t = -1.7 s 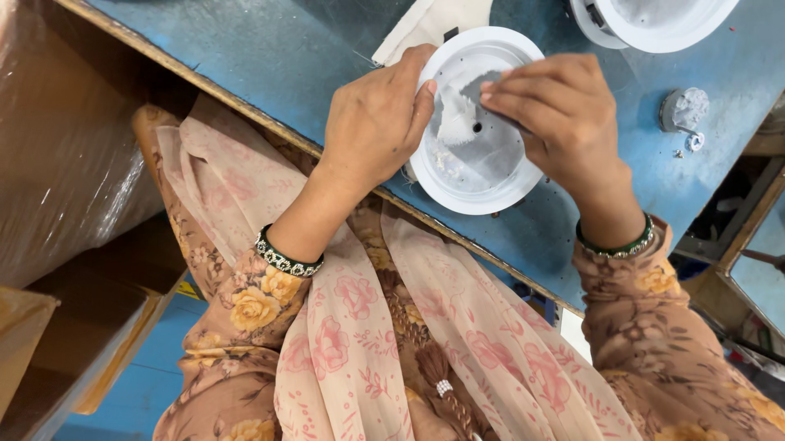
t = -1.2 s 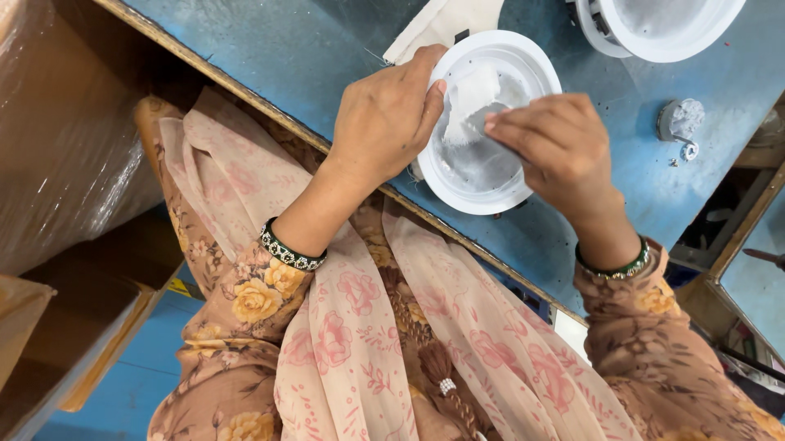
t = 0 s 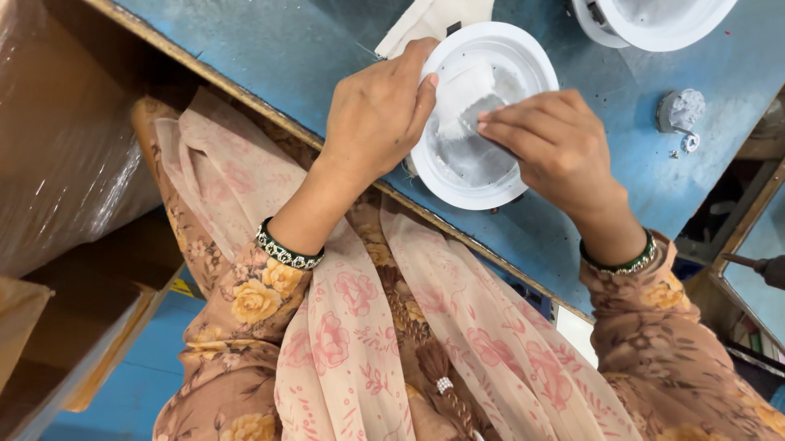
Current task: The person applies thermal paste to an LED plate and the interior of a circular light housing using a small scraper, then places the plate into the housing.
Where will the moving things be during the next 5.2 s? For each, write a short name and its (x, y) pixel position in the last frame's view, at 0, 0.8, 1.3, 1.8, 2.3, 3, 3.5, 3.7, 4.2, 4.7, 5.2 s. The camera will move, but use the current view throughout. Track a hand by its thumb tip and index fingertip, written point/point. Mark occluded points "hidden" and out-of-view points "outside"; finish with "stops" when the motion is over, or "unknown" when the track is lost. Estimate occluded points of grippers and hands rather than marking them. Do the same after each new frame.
small metal scraper: (488, 116) (513, 98) (515, 111) (497, 178) (501, 141) (537, 121) (570, 63) (553, 65) outside outside outside
white circular light housing: (482, 116) (486, 115) (497, 110) (496, 114) (493, 111) (487, 88) (491, 101) stops
left hand: (435, 75)/(434, 49) (433, 78)/(434, 47) (430, 75)/(432, 49) (426, 77)/(426, 53) (428, 78)/(427, 52) (435, 71)/(415, 29) (373, 51)/outside outside outside (426, 7)/outside (425, 18)/outside
right hand: (501, 129)/(488, 123) (523, 110)/(511, 105) (533, 120)/(517, 115) (516, 181)/(497, 170) (520, 156)/(499, 149) (536, 127)/(541, 114) (579, 69)/(585, 41) (552, 75)/(557, 48) outside outside outside

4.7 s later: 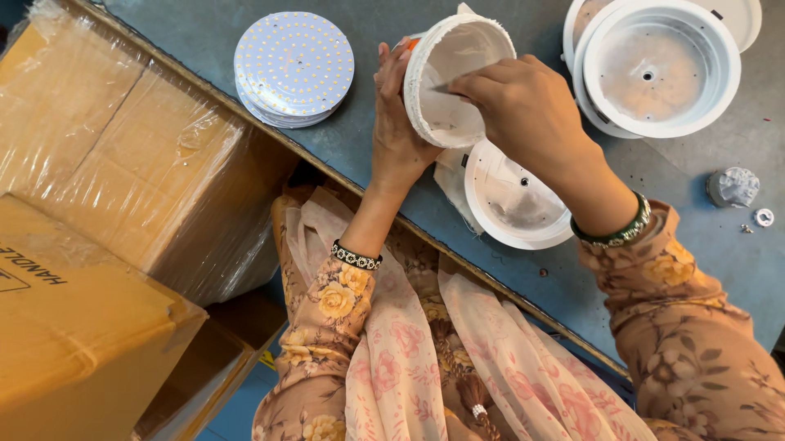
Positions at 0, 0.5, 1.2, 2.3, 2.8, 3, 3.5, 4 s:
small metal scraper: (451, 89) (467, 75) (491, 54) (619, 120) (594, 187) (584, 192) (551, 184) (565, 179)
white paste tub with orange label: (454, 81) (462, 80) (448, 73) (425, 108) stops
left hand: (476, 126)/(404, 56) (476, 133)/(411, 59) (467, 125)/(394, 55) (418, 174)/(353, 130) (466, 177)/(451, 143) (489, 159)/(478, 138) (478, 161)/(473, 149) (488, 163)/(481, 140)
right hand: (473, 91)/(454, 86) (446, 92)/(431, 84) (510, 61)/(495, 48) (658, 125)/(654, 101) (601, 190)/(602, 181) (588, 197)/(587, 187) (562, 199)/(559, 189) (579, 189)/(576, 186)

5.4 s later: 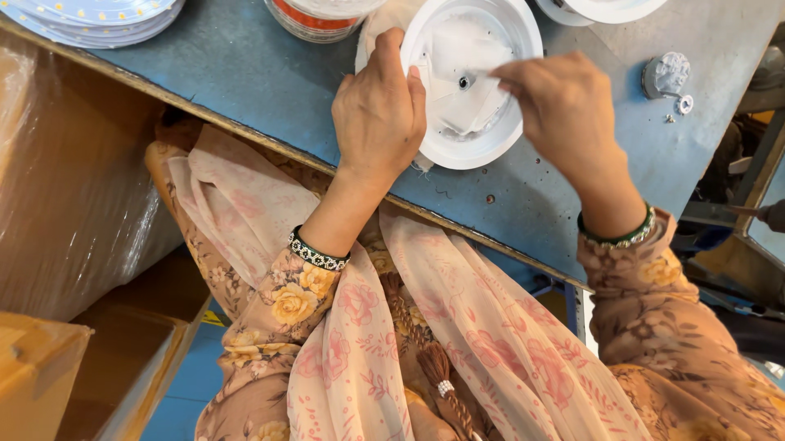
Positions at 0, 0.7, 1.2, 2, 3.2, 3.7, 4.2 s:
small metal scraper: (491, 76) (463, 131) (486, 83) (435, 133) (532, 96) (536, 87) (525, 97)
white circular light housing: (469, 80) (464, 84) (464, 83) (466, 96) (466, 93) stops
left hand: (415, 72)/(398, 32) (418, 65)/(395, 33) (425, 62)/(399, 35) (404, 57)/(399, 33) (391, 80)/(379, 53) unknown
right hand: (509, 81)/(501, 78) (474, 138)/(473, 128) (480, 75)/(482, 68) (460, 138)/(432, 136) (539, 107)/(545, 94) (540, 93)/(544, 79) (528, 101)/(532, 86)

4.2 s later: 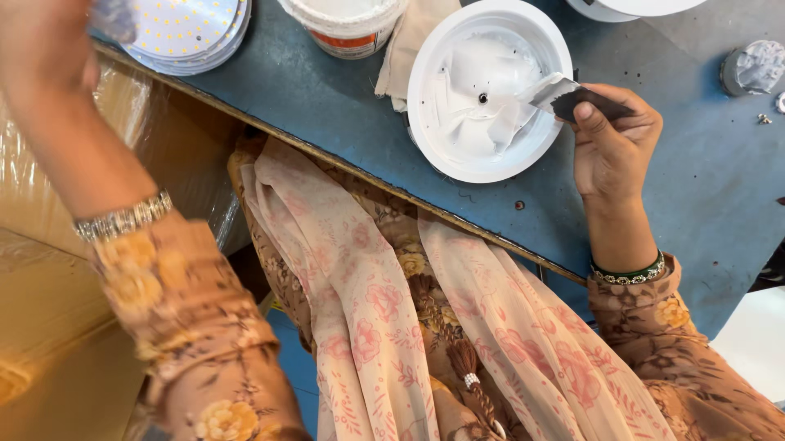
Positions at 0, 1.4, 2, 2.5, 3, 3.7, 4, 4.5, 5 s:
small metal scraper: (579, 100) (426, 202) (544, 58) (507, 142) (493, 131) (474, 130) (520, 156) (543, 137) (564, 120)
round LED plate: hidden (346, 122) (377, 170) (403, 182) (414, 174) (401, 166) (392, 167) (382, 175) (384, 180)
right hand: (582, 105)/(587, 88) (452, 215)/(454, 207) (559, 69)/(547, 61) (527, 153)/(511, 142) (524, 137)/(494, 132) (514, 127)/(482, 129) (573, 168)/(532, 169) (594, 140)/(568, 150) (604, 121)/(592, 120)

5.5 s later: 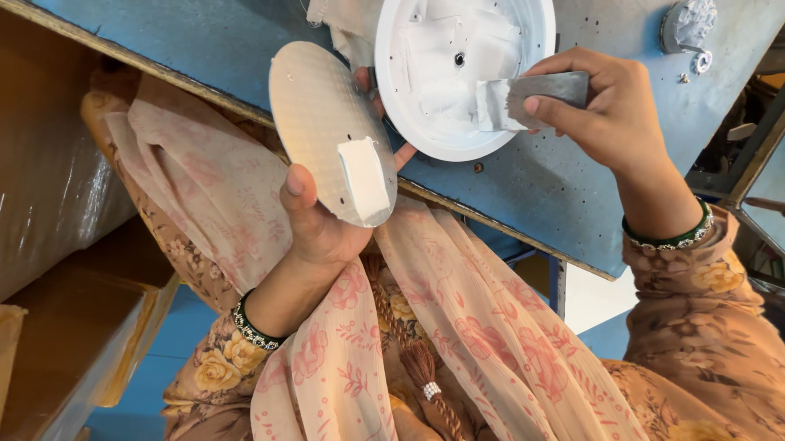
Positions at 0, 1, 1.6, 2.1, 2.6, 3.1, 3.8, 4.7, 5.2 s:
small metal scraper: (530, 100) (532, 96) (517, 119) (543, 111) (503, 140) (492, 143) (488, 145) (426, 134) (406, 157)
left hand: (297, 178)/(343, 71) (282, 184)/(334, 75) (321, 190)/(347, 78) (314, 193)/(338, 79) (316, 193)/(340, 81) (324, 192)/(343, 81) (322, 191)/(344, 79) (193, 149)/(336, 50) (183, 130)/(362, 59)
right hand: (532, 102)/(534, 80) (536, 100)/(536, 77) (517, 123)/(511, 94) (536, 111)/(545, 97) (550, 125)/(525, 134) (532, 127)/(514, 138) (525, 131)/(511, 138) (451, 169)/(464, 169) (446, 196)/(430, 189)

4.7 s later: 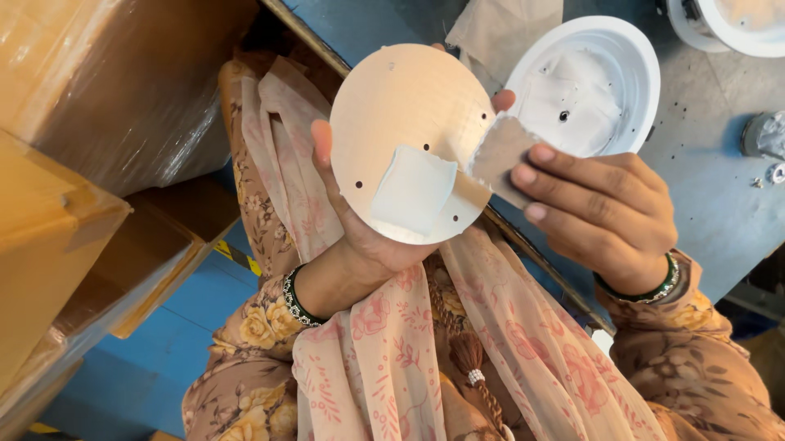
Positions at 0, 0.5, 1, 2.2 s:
small metal scraper: (509, 162) (481, 179) (629, 161) (615, 193)
round LED plate: (413, 143) (414, 146) (367, 146) (420, 183)
left hand: (310, 122)/(453, 75) (308, 105)/(471, 88) (263, 131)/(399, 88) (346, 169)/(438, 143)
right hand: (522, 198)/(537, 200) (507, 224)/(495, 213) (641, 172)/(648, 174) (618, 186)/(626, 176)

